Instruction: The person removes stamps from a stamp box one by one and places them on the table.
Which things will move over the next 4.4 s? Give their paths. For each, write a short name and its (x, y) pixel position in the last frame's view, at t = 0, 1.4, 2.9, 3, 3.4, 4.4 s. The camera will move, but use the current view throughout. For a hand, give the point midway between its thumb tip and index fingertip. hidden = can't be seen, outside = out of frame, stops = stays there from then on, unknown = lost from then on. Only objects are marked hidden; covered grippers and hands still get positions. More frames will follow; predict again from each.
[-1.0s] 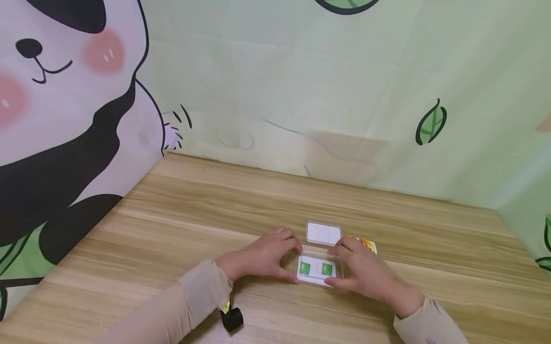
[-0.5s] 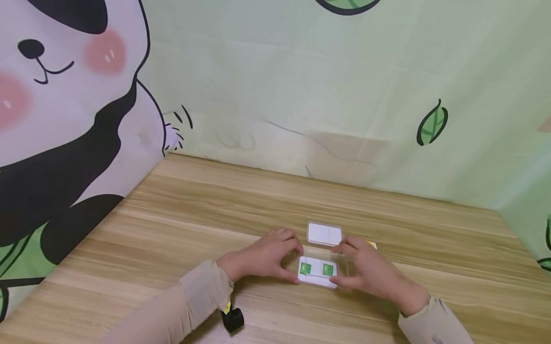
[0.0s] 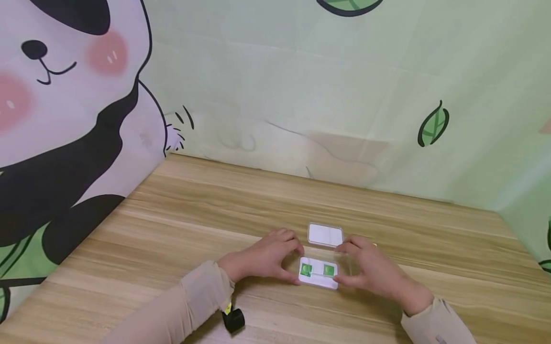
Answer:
clear plastic box lid: (333, 264) (341, 261) (364, 251) (366, 251) (374, 253) (388, 252)
right hand: (328, 257) (337, 252) (357, 246) (359, 246) (366, 246) (380, 246)

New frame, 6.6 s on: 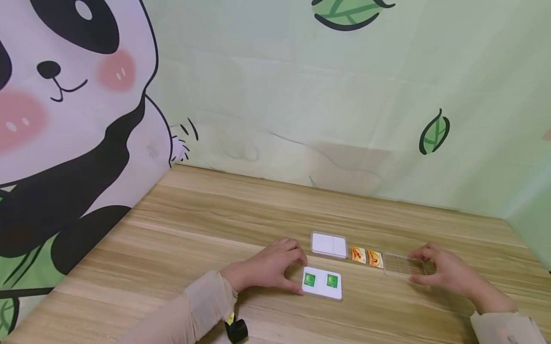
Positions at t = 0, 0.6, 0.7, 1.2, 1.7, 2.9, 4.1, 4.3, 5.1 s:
right hand: (394, 261) (393, 262) (393, 262) (392, 262) (392, 261) (392, 258) (385, 249) (383, 250) (374, 253)

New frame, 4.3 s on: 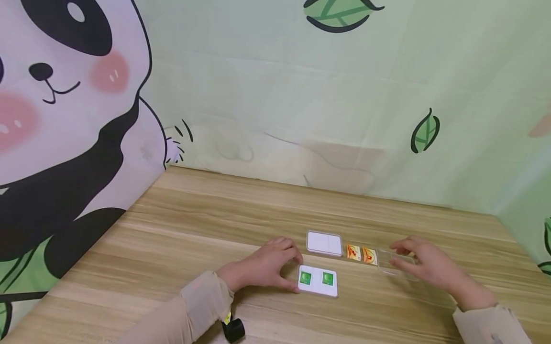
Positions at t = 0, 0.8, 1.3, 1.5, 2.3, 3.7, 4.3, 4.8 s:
right hand: (377, 247) (368, 251) (364, 252) (362, 253) (354, 259) (343, 263) (338, 266) (333, 268)

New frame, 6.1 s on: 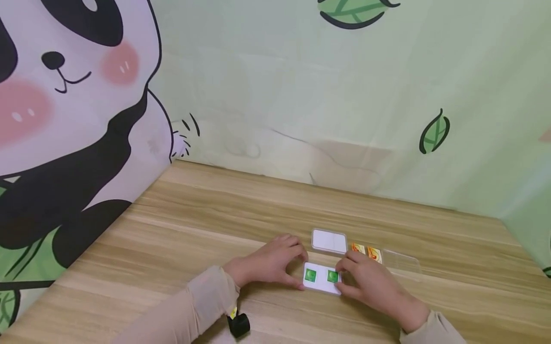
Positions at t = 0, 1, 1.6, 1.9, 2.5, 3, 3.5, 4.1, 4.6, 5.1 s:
green postage stamp: (332, 276) (334, 277) (334, 277) (334, 276) (339, 273) (345, 271) (348, 270) (351, 270) (355, 270) (357, 272)
right hand: (329, 270) (329, 270) (329, 270) (330, 270) (333, 267) (339, 266) (343, 264) (345, 265) (347, 264) (349, 266)

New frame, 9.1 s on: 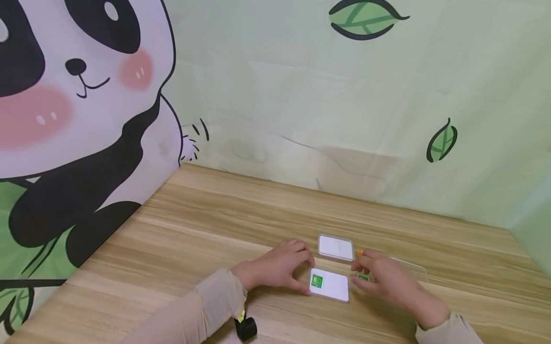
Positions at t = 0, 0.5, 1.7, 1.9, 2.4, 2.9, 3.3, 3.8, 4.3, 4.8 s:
right hand: (343, 267) (340, 268) (331, 270) (329, 271) (327, 270) (321, 271) (316, 272) stops

